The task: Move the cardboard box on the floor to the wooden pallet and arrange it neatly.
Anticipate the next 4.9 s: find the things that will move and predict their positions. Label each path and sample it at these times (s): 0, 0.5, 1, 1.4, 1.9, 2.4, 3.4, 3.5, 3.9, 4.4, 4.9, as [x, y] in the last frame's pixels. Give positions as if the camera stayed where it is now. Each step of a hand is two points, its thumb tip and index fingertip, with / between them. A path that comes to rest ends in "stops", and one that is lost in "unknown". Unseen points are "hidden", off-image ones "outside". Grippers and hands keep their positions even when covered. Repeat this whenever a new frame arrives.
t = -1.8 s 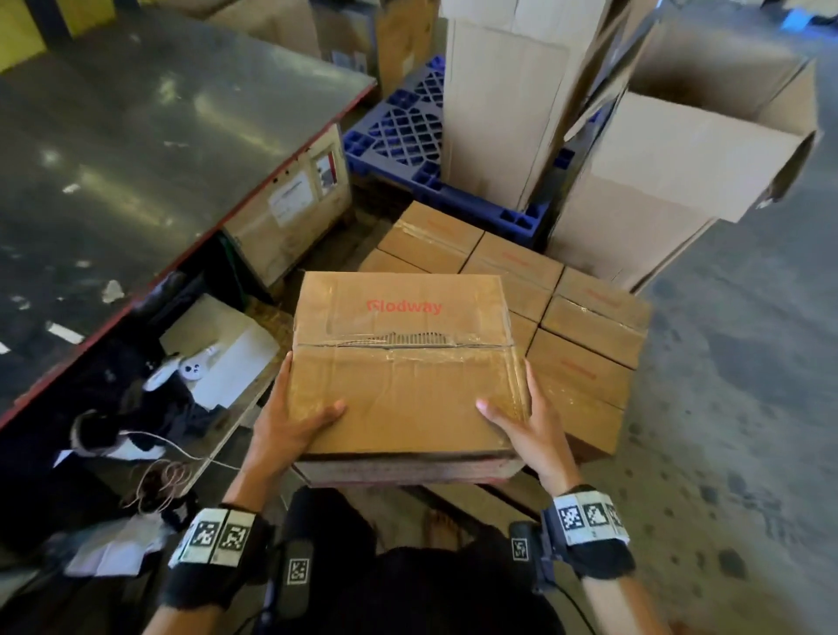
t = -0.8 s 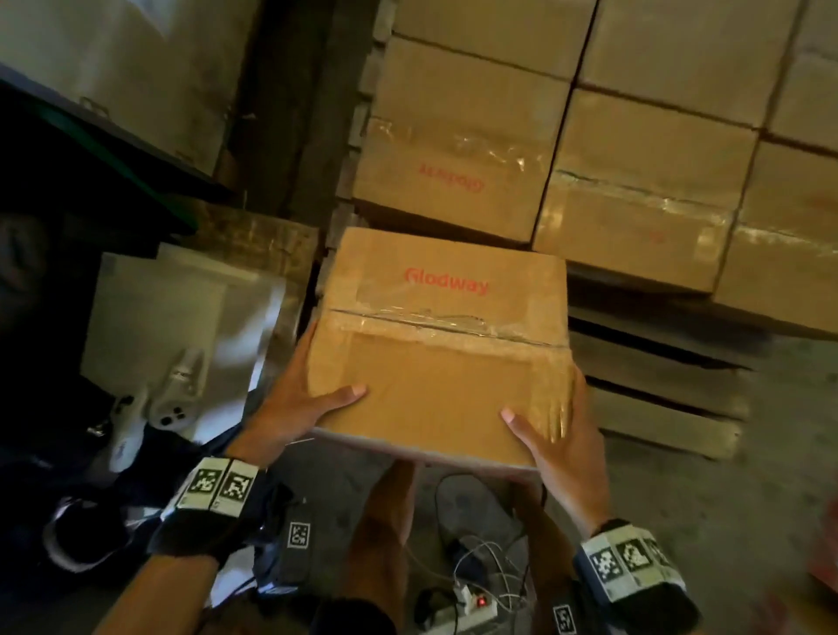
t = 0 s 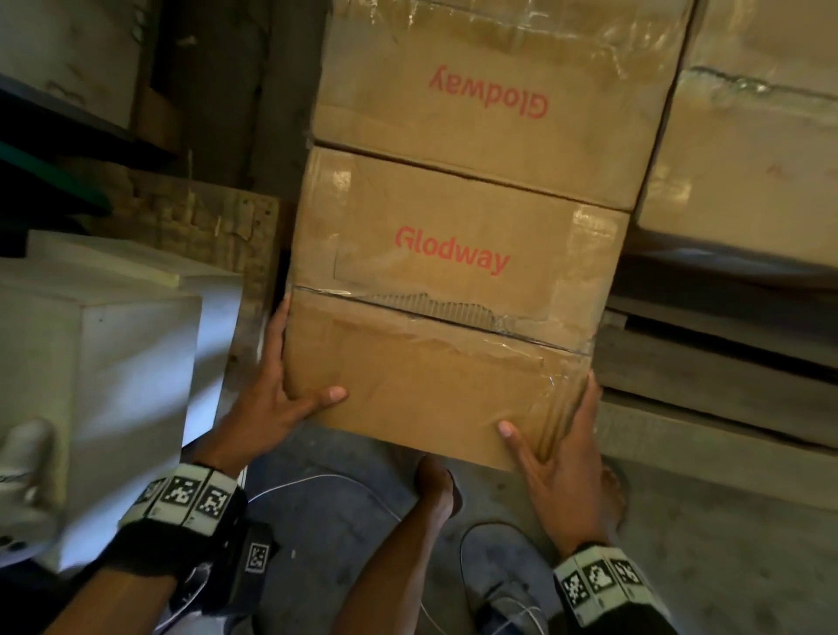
left hand: [342, 392]/[288, 298] [336, 410]/[276, 324] unknown
right hand: [500, 423]/[591, 364] [548, 473]/[577, 409] unknown

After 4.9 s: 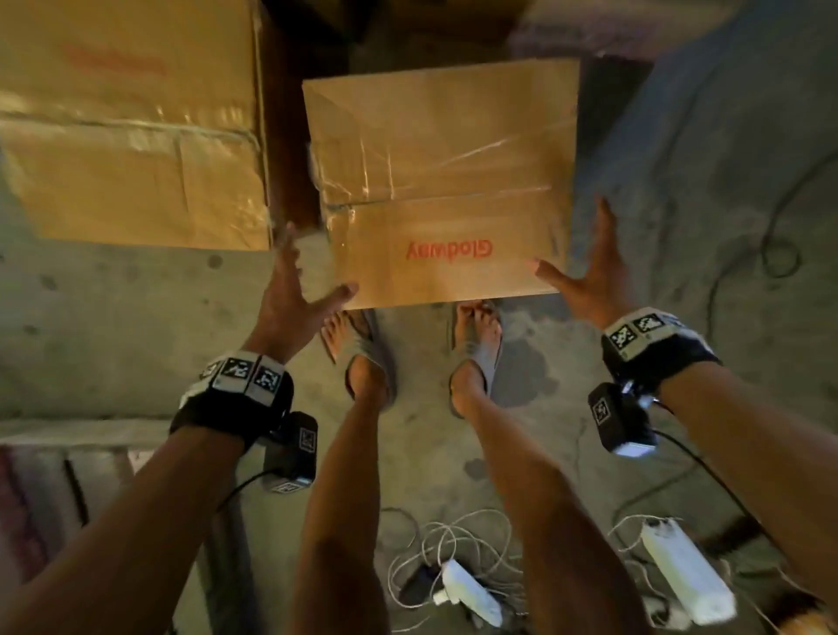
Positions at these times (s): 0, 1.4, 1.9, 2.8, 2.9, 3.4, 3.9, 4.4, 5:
small cardboard box with red logo: [445, 186] hidden hidden hidden hidden outside outside outside outside

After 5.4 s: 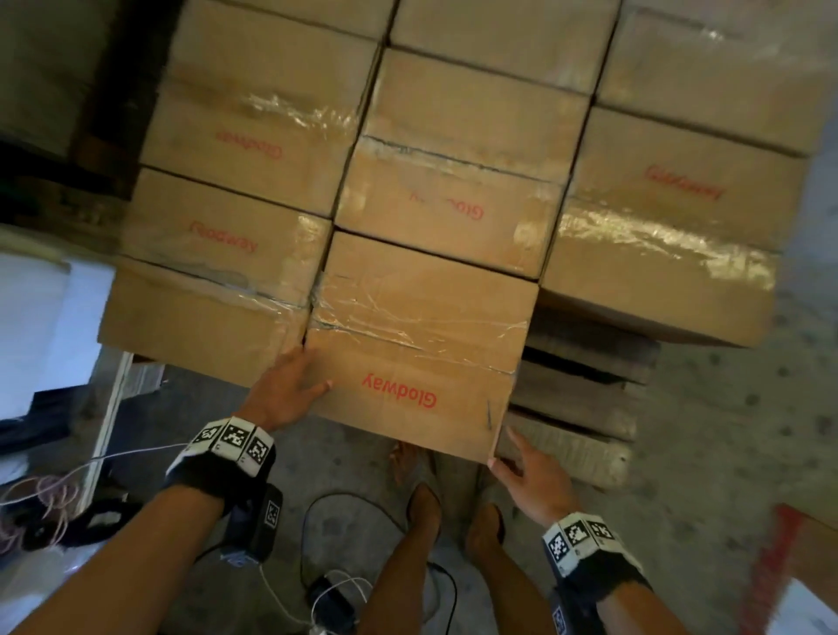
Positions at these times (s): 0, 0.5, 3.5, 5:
small cardboard box with red logo and white label: [799, 583] [799, 583] [799, 583] outside

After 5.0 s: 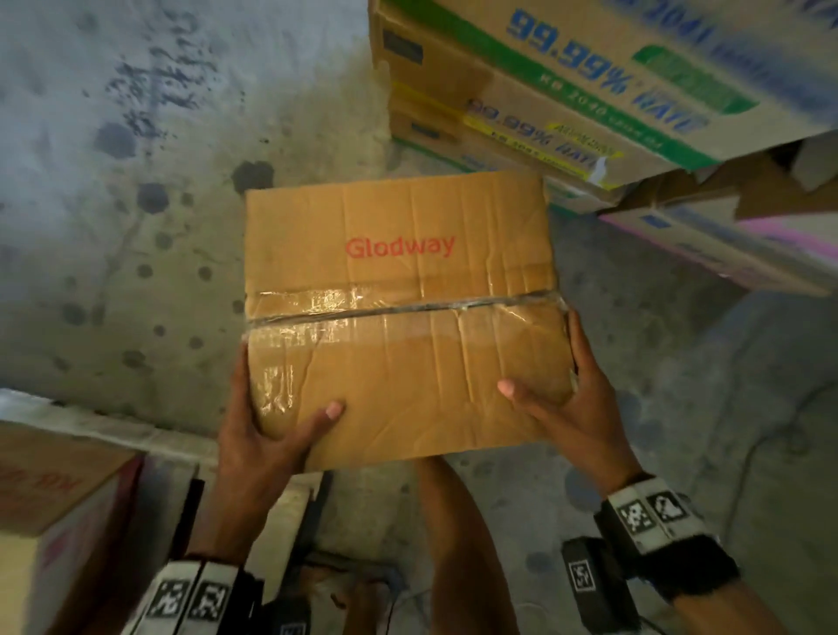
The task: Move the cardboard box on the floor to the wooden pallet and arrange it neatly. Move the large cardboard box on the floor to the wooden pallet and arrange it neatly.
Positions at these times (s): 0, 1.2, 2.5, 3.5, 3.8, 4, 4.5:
small cardboard box with red logo and white label: [406, 318] outside [215, 572] stops
left hand: [341, 410]/[255, 336] outside unknown
right hand: [504, 389]/[571, 306] outside/[95, 623] unknown

